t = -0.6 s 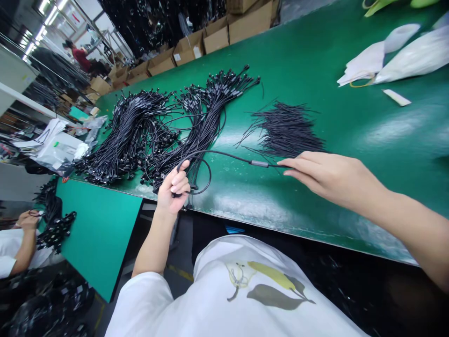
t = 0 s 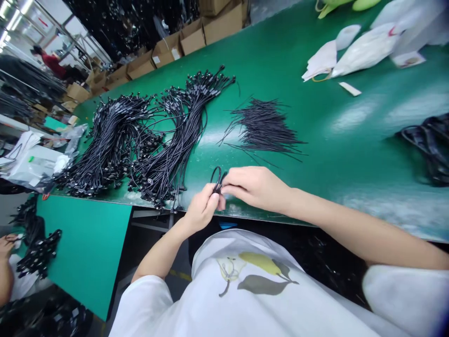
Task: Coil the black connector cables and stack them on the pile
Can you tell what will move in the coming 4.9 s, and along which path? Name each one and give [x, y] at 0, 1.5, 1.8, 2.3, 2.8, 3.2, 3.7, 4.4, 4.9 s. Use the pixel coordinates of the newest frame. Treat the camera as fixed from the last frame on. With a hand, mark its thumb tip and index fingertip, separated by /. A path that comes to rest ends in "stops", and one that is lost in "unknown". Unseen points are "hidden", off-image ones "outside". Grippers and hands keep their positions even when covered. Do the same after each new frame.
black connector cable: [217, 181] [238, 203] [229, 201] [237, 207] [244, 206] [234, 180] [235, 180] [232, 194] [226, 185]
black twist tie: hidden hidden hidden hidden hidden [273, 163] [229, 184] hidden hidden
left hand: [218, 192]/[222, 192] [235, 204]/[243, 218] [232, 197]/[235, 206] [240, 208]/[235, 219] [247, 206]/[246, 216] [233, 181]/[233, 190] [234, 183]/[240, 180] [236, 190]/[230, 198] [221, 174]/[223, 180]
right hand: [223, 190]/[224, 189] [245, 160]/[232, 190] [235, 196]/[231, 188] [247, 208]/[249, 210] [248, 209]/[254, 209] [283, 164]/[286, 167] [240, 191]/[238, 194] [236, 197]/[240, 200] [231, 181]/[232, 184]

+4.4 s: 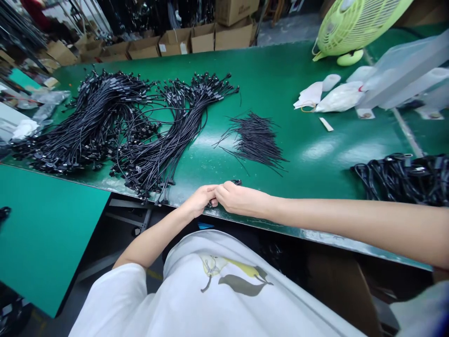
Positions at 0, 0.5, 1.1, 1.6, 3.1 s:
black connector cable: [221, 194] [217, 184] [218, 168] [215, 178] [227, 184]
left hand: [226, 190]/[219, 197] [213, 173]/[214, 179] [215, 180]/[225, 181] [220, 180]/[209, 162] [230, 187]/[231, 185]
right hand: [225, 197]/[227, 201] [222, 182]/[221, 184] [222, 167]/[224, 176] [221, 174]/[219, 178] [231, 164]/[235, 177]

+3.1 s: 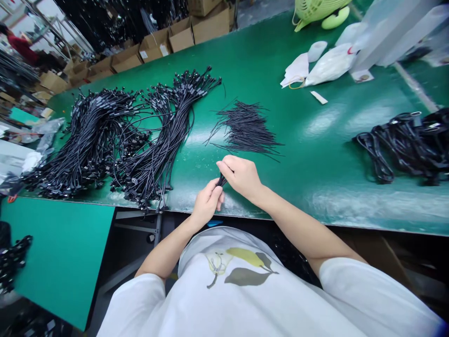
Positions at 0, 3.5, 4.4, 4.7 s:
black connector cable: [221, 182] [351, 158] stops
black connector cable: hidden [197, 131] [177, 155] [180, 156]
left hand: [221, 185]/[225, 182] [168, 186]/[162, 192] [153, 174]/[162, 164] [172, 172]/[179, 159]
right hand: [217, 162]/[225, 174] [276, 162]/[281, 164] [248, 171]/[242, 163] unknown

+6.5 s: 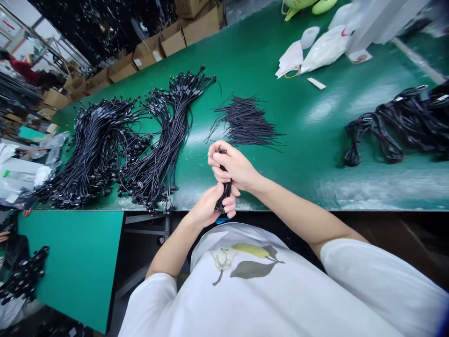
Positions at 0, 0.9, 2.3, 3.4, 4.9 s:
black connector cable: [226, 185] [234, 196] [224, 172] [211, 164] [227, 177]
black twist tie: hidden hidden hidden [211, 167] [227, 178]
left hand: [226, 181]/[237, 193] [232, 197]/[231, 204] [223, 179]/[226, 168] [209, 172]/[217, 166] [224, 187]/[226, 181]
right hand: [211, 155]/[212, 155] [239, 200]/[242, 199] [228, 185]/[227, 187] [213, 169]/[220, 178] [232, 169]/[228, 161]

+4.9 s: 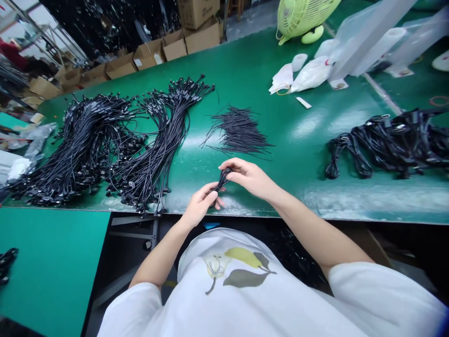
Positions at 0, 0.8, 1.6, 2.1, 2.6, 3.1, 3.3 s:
black connector cable: [221, 182] [222, 186] [222, 191] [225, 194] [223, 187] [225, 185] [226, 185]
black twist tie: [221, 183] [224, 187] [222, 191] [226, 194] [223, 187] [225, 185] [226, 185]
left hand: [218, 191]/[220, 186] [197, 194]/[203, 200] [214, 213]/[209, 208] [203, 219]/[208, 214] [206, 200]/[208, 202] [213, 203]/[210, 203] [217, 193]/[224, 193]
right hand: [227, 174]/[223, 166] [243, 171]/[240, 169] [236, 176]/[228, 169] [243, 174]/[231, 170] [238, 169]/[228, 166] [236, 176]/[226, 165] [234, 171]/[228, 166]

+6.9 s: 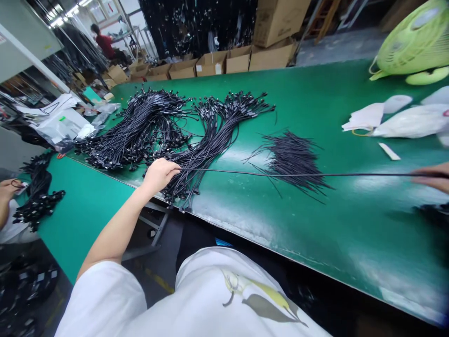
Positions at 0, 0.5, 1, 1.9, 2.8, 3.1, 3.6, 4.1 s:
black connector cable: [298, 175] [302, 155] [264, 199] [243, 199] [246, 193] [249, 215] [256, 226] [262, 207]
left hand: [180, 171]/[180, 172] [191, 172]/[191, 181] [251, 207]/[256, 212] [237, 187]/[237, 195] [253, 199]/[251, 200] [253, 226]/[249, 226] [260, 221]/[263, 229] [260, 209]/[256, 220]

